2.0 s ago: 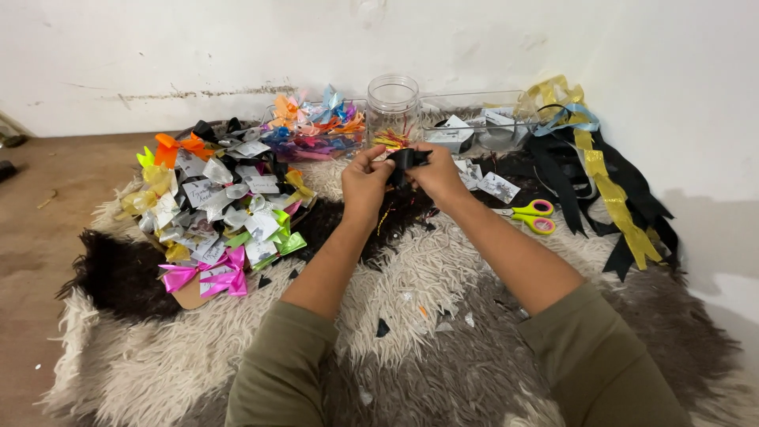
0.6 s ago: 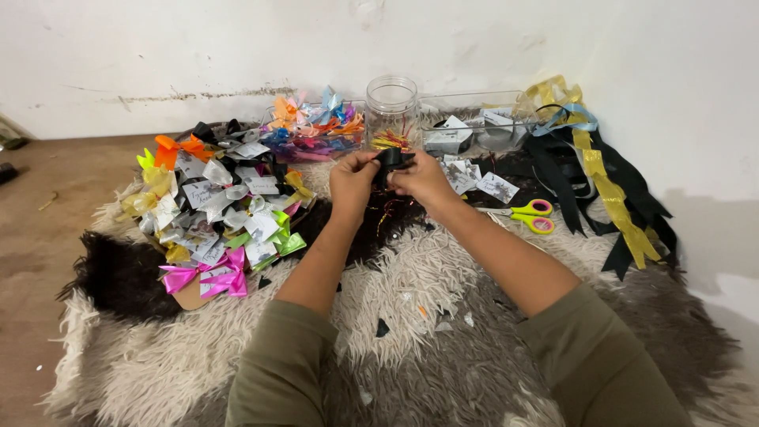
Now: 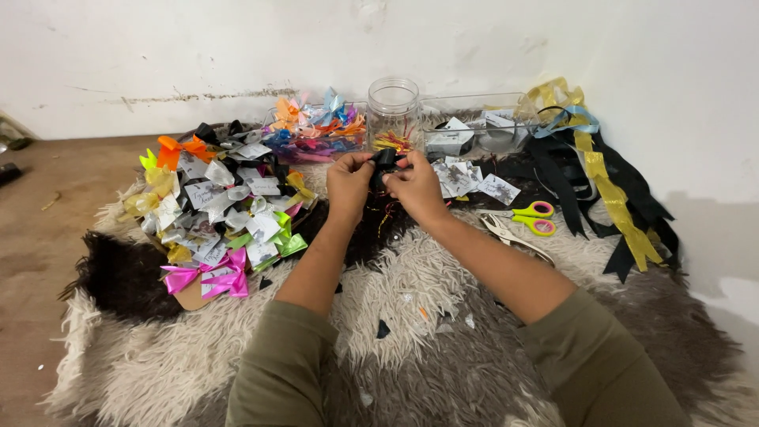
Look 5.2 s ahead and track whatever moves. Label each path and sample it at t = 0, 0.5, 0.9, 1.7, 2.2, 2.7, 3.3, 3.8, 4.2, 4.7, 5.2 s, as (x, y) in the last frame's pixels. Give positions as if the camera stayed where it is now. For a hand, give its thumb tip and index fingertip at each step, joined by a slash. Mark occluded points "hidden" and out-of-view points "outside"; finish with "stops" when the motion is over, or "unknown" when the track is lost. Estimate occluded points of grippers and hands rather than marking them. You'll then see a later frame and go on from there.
black ribbon bow: (384, 164) (389, 164) (395, 170) (389, 168) (387, 172) (390, 178) (391, 181) (396, 178) (385, 184) stops
left hand: (371, 164)/(373, 159) (373, 167)/(375, 160) (384, 175)/(386, 168) (380, 173)/(378, 167) (388, 175)/(386, 170) (390, 179)/(386, 174) (392, 180)/(388, 176) (393, 185)/(392, 179) (388, 180)/(386, 174) (388, 172)/(388, 165) (387, 177)/(389, 172)
right hand: (388, 178)/(398, 167) (379, 177)/(397, 143) (394, 173)/(397, 164) (397, 183)/(391, 171) (390, 174)/(393, 177) (399, 174)/(398, 177) (391, 187)/(401, 177) (403, 185)/(404, 184) (391, 188)/(388, 178) (391, 175)/(392, 174) (389, 176)/(391, 177)

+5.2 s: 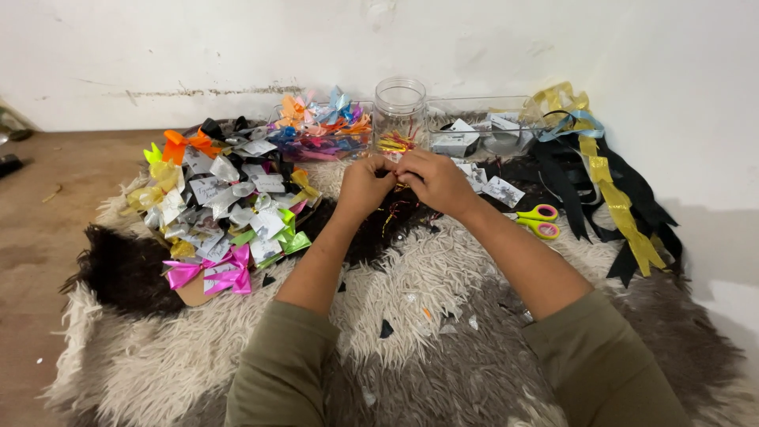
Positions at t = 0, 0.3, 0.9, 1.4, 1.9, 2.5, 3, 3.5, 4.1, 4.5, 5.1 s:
left hand: (395, 177)/(398, 172) (398, 172)/(399, 163) (402, 175)/(404, 165) (406, 179)/(412, 175) (406, 179)/(409, 177) (408, 185)/(408, 174) (407, 186)/(400, 169) (404, 178)/(399, 171) (406, 180)/(401, 158) (398, 173)/(395, 153) (395, 168)/(392, 162)
right hand: (398, 176)/(400, 177) (404, 170)/(403, 168) (408, 167)/(409, 163) (412, 164)/(415, 162) (409, 165)/(413, 161) (407, 165)/(410, 165) (404, 169)/(405, 167) (405, 168)/(406, 165) (407, 161)/(410, 162) (408, 170)/(414, 159) (423, 166)/(416, 175)

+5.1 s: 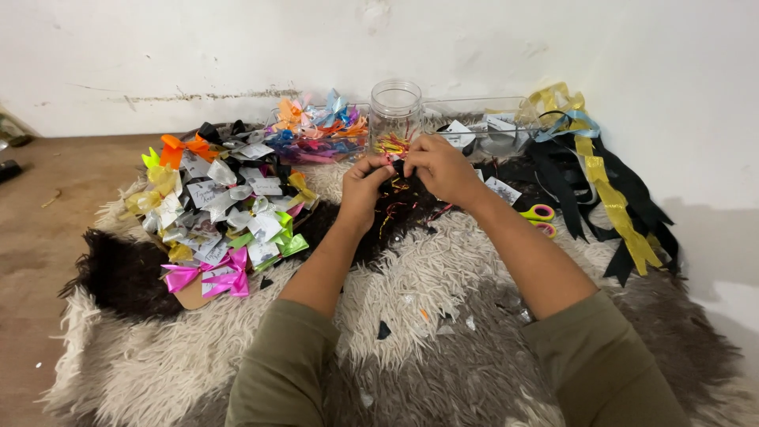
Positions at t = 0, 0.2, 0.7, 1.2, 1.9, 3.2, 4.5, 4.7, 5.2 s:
left hand: (392, 169)/(388, 164) (394, 171)/(391, 163) (400, 176)/(398, 165) (400, 175)/(398, 169) (397, 174)/(399, 173) (386, 165)/(390, 168) (386, 164)/(390, 167) (391, 169)/(395, 169) (398, 172)/(401, 173)
right hand: (419, 168)/(413, 177) (423, 156)/(412, 151) (407, 172)/(411, 163) (407, 174)/(407, 160) (405, 179)/(403, 167) (408, 184)/(400, 171) (410, 195)/(405, 172) (405, 184)/(403, 159) (404, 177)/(404, 168)

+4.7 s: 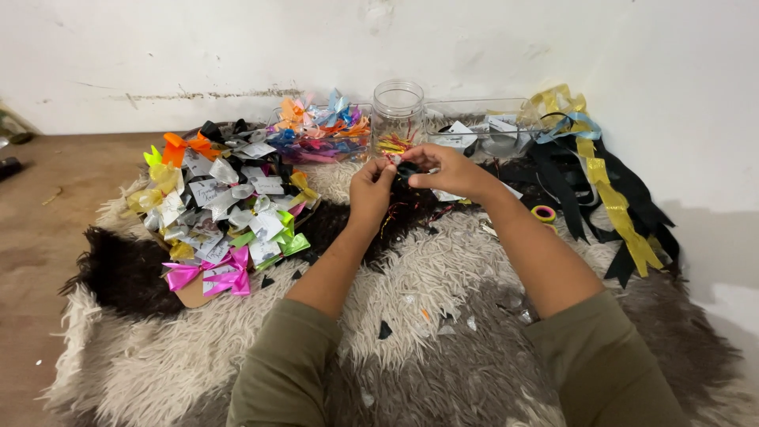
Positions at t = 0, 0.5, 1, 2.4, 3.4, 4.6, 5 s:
left hand: (393, 168)/(397, 169) (400, 172)/(403, 172) (400, 168)/(400, 169) (405, 172)/(401, 164) (411, 177)/(407, 171) (410, 186)/(410, 173) (408, 177)/(406, 180)
right hand: (408, 184)/(405, 158) (407, 177)/(406, 167) (410, 177)/(409, 169) (409, 167)/(403, 160) (410, 168)/(409, 162) (420, 164)/(419, 165) (416, 166)/(415, 165)

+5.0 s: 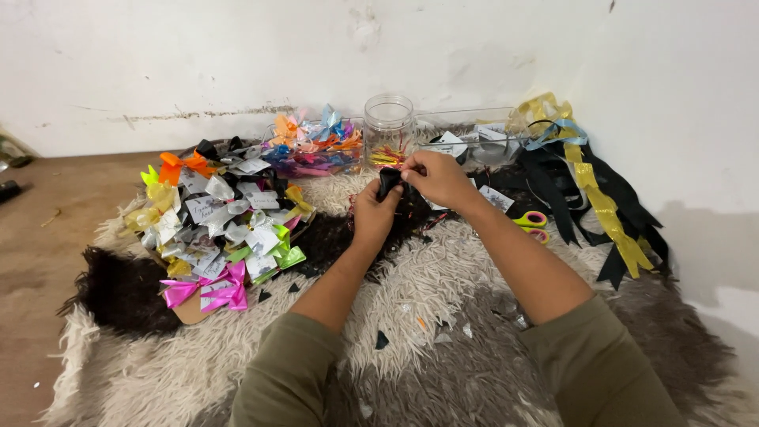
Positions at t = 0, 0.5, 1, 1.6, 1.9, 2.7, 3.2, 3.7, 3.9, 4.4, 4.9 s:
black ribbon bow: (393, 183) (398, 178) (434, 160) (456, 194) (447, 194) (420, 189) (444, 170) (419, 162) (407, 161) (411, 156) (404, 172)
white paper tag: hidden hidden (433, 190) (433, 190) (432, 184) (406, 176) (402, 181) (407, 192) (412, 193) (423, 210) (402, 186)
left hand: (400, 187)/(398, 190) (403, 191)/(401, 193) (409, 197)/(407, 194) (409, 197)/(408, 195) (409, 197)/(407, 195) (401, 192)/(405, 193) (388, 190)/(391, 187) (392, 187)/(389, 175) (396, 184)/(406, 175) (420, 214)/(401, 168) (401, 184)/(386, 174)
right hand: (407, 176)/(407, 175) (410, 171)/(408, 173) (443, 157)/(446, 163) (441, 196)/(447, 197) (448, 188)/(449, 191) (418, 182)/(418, 179) (447, 166)/(448, 166) (423, 156)/(424, 155) (411, 153)/(412, 154) (418, 145)/(419, 150) (410, 166)/(411, 164)

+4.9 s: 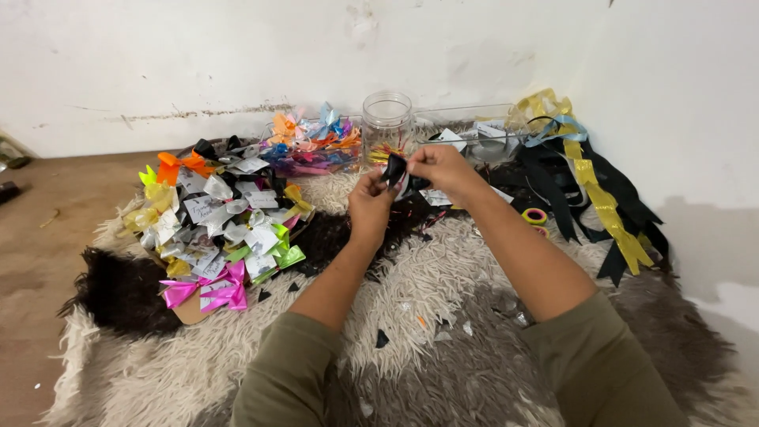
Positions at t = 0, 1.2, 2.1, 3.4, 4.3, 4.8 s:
black ribbon bow: (402, 173) (404, 171) (399, 178) (394, 183) (381, 186) (385, 186)
white paper tag: (401, 187) (403, 192) (402, 195) (400, 199) (392, 201) (393, 201)
left hand: (400, 184)/(385, 175) (391, 188)/(398, 176) (392, 189)/(396, 182) stops
right hand: (408, 167)/(409, 165) (414, 164)/(412, 166) (407, 174)/(406, 173) (404, 181)/(404, 180) (398, 181)/(399, 180) (399, 180)/(399, 175)

